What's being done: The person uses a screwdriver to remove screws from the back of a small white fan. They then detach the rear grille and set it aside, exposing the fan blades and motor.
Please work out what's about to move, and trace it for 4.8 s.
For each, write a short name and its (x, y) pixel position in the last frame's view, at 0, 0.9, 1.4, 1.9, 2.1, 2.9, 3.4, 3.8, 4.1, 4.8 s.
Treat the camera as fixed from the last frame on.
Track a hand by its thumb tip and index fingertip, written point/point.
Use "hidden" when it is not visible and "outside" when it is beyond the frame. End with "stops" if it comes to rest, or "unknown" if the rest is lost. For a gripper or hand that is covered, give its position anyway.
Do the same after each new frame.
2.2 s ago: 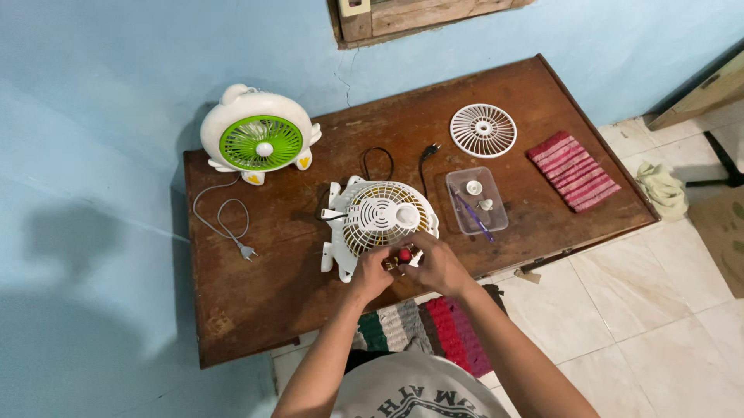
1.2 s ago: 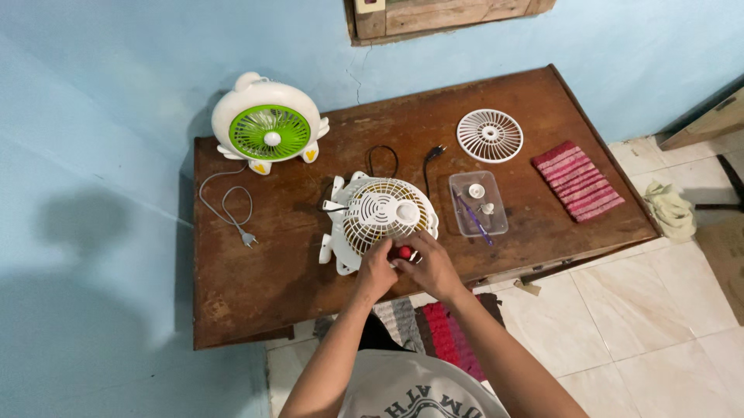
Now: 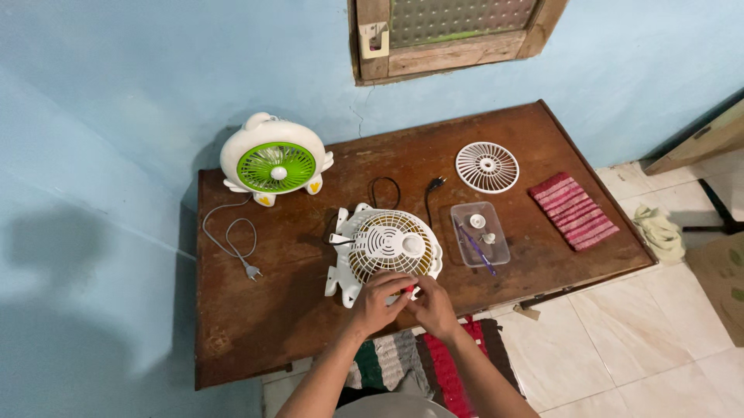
white desk fan with yellow grille: (386, 252) (385, 249) (381, 250) (380, 249) (381, 247) (374, 238) (378, 239) (373, 242) stops
red and black screwdriver: (409, 290) (418, 268) (428, 254) (426, 244) (431, 241) (416, 286) (397, 292) (399, 289) (403, 289) (406, 285)
left hand: (412, 294)/(414, 279) (337, 276)/(335, 256) (345, 291)/(347, 281) (365, 306)/(361, 297) (371, 308)/(367, 299) (383, 289)/(389, 283) (375, 288)/(383, 279) (375, 292)/(383, 284) stops
right hand: (407, 300)/(408, 278) (411, 265)/(413, 257) (427, 249)/(425, 248) (421, 239)/(423, 237) (425, 237)/(425, 238) (407, 287)/(419, 284) (389, 298)/(399, 286) (395, 296)/(402, 285) (394, 289)/(407, 281) (403, 290)/(407, 280)

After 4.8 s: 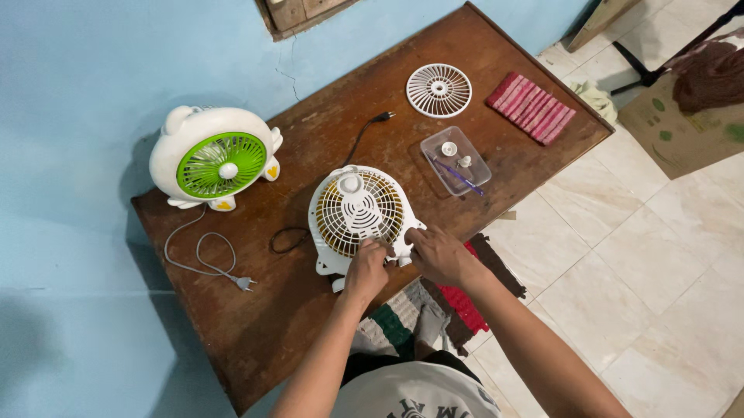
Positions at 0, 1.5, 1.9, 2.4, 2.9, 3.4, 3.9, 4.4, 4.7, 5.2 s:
white desk fan with yellow grille: (360, 221) (364, 219) (364, 219) (364, 219) (364, 219) (364, 219) (361, 224) (350, 236) (344, 251) (345, 247)
red and black screwdriver: (413, 248) (426, 255) (428, 254) (427, 256) (423, 250) (423, 249) (418, 253) (426, 248) (419, 234) (410, 222)
left hand: (383, 262)/(389, 256) (426, 255)/(432, 245) (425, 257)/(430, 244) (427, 257)/(428, 245) (432, 255)/(427, 241) (438, 252)/(423, 246) (407, 242)/(414, 227) (397, 234)/(388, 228) (389, 232)/(378, 228) (410, 230)/(416, 224)
right hand: (412, 254)/(412, 243) (424, 259)/(419, 240) (425, 258)/(416, 241) (420, 260)/(415, 245) (425, 260)/(418, 241) (421, 255)/(423, 242) (407, 259)/(421, 244) (423, 253)/(426, 242) (419, 243)/(426, 222) (423, 240)/(414, 224)

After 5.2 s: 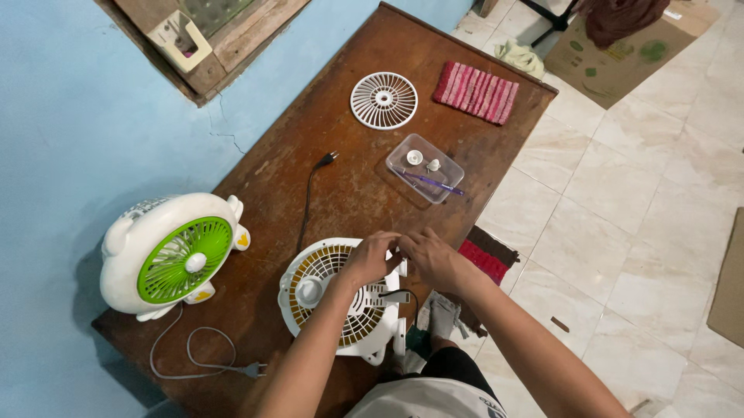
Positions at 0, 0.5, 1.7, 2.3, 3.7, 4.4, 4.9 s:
red and black screwdriver: (398, 247) (427, 241) (401, 247) (397, 252) (401, 253) stops
right hand: (416, 262)/(402, 249) (423, 253)/(426, 231) (405, 248)/(410, 241) (406, 266)/(392, 246) (398, 263)/(402, 246) (405, 263)/(402, 243) (405, 266)/(403, 242)

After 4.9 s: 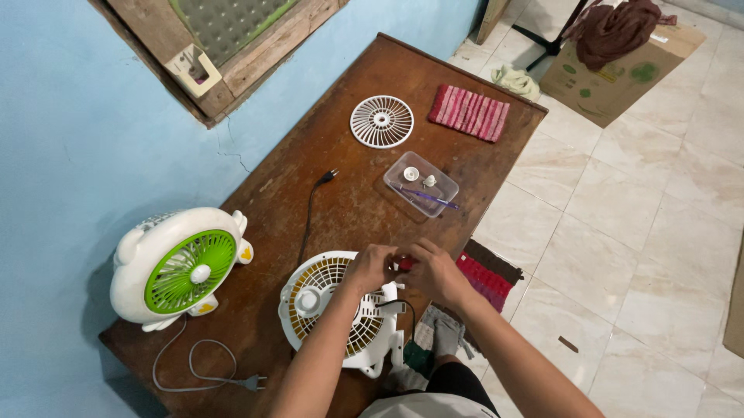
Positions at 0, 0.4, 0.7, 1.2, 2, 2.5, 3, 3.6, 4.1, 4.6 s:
left hand: (405, 274)/(398, 261) (402, 273)/(405, 249) (409, 278)/(413, 268) (419, 268)/(416, 258) (412, 265)/(405, 255) (419, 268)/(407, 258) (418, 270)/(415, 259) (412, 269)/(415, 257) (408, 270)/(414, 255) (410, 268)/(406, 254)

